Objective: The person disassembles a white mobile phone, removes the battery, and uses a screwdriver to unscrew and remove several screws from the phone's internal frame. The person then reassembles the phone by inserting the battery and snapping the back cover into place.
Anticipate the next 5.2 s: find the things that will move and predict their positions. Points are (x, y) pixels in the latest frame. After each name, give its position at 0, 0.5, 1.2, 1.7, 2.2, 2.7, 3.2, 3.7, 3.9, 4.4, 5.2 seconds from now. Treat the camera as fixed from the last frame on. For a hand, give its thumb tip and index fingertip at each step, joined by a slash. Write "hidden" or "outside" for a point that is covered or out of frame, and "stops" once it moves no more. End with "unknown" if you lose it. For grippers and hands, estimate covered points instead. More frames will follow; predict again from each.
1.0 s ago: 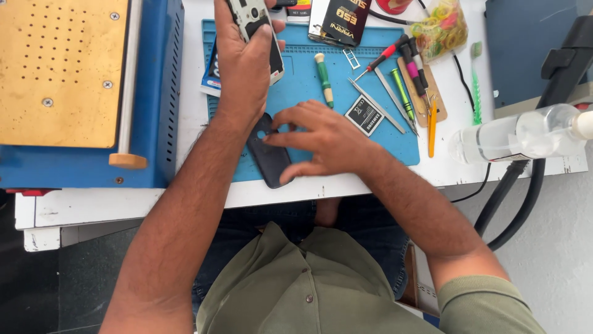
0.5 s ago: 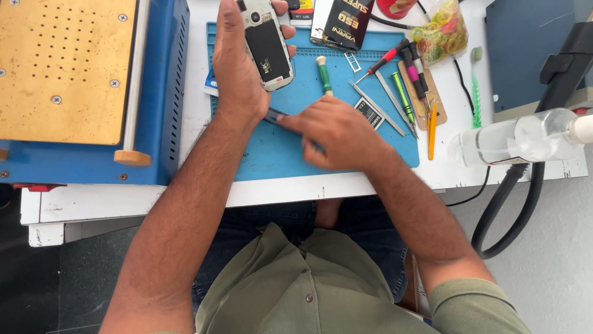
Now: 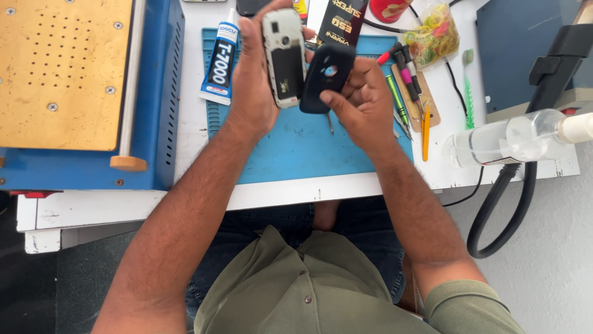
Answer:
keypad mobile phone: (284, 58) (295, 64) (301, 70) (308, 75) (344, 68) (333, 82) (331, 85) (328, 89) (328, 90) (328, 91) (332, 93)
dark phone back cover: (327, 77) (362, 64) (320, 127) (319, 129) (359, 142) (356, 148) (354, 151) (348, 152) (349, 153) (348, 154) (347, 160)
left hand: (241, 33)/(285, 4) (296, 47)/(300, 8) (284, 44)/(308, 17) (293, 55)/(315, 17) (336, 92)/(321, 17) (334, 100)/(326, 32) (329, 99)/(324, 43) (330, 100)/(319, 50) (328, 101)/(318, 49) (329, 101)/(317, 51) (332, 108)/(321, 44)
right hand: (326, 95)/(339, 67) (367, 77)/(388, 48) (294, 122)/(318, 58) (298, 120)/(324, 64) (347, 124)/(338, 57) (347, 127)/(320, 57) (344, 130)/(323, 57) (341, 136)/(321, 68) (341, 137)/(321, 69) (341, 140)/(323, 69) (344, 152)/(334, 61)

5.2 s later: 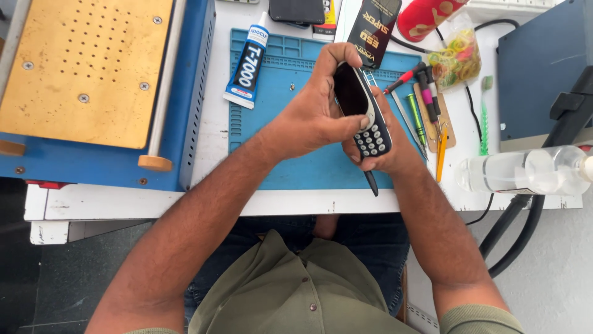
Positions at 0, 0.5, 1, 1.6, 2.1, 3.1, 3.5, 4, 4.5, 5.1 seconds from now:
keypad mobile phone: (362, 109) (362, 113) (363, 122) (362, 120) (362, 120) (362, 120) (361, 120) (361, 120) (361, 119) (357, 87)
dark phone back cover: (369, 176) (367, 179) (361, 185) (361, 184) (362, 184) (361, 184) (362, 184) (362, 184) (362, 184) (353, 149)
left hand: (363, 125)/(359, 61) (362, 130)/(362, 63) (362, 141)/(373, 72) (361, 141)/(373, 71) (361, 141)/(372, 75) (359, 139)/(370, 76) (359, 139)/(369, 76) (359, 139)/(369, 76) (359, 139)/(369, 74) (357, 85)/(345, 39)
right hand: (368, 169)/(364, 76) (364, 174)/(363, 80) (357, 180)/(357, 97) (356, 176)/(357, 96) (357, 177)/(356, 95) (357, 178)/(357, 93) (358, 177)/(356, 95) (358, 177)/(355, 94) (357, 177)/(357, 91) (336, 137)/(365, 76)

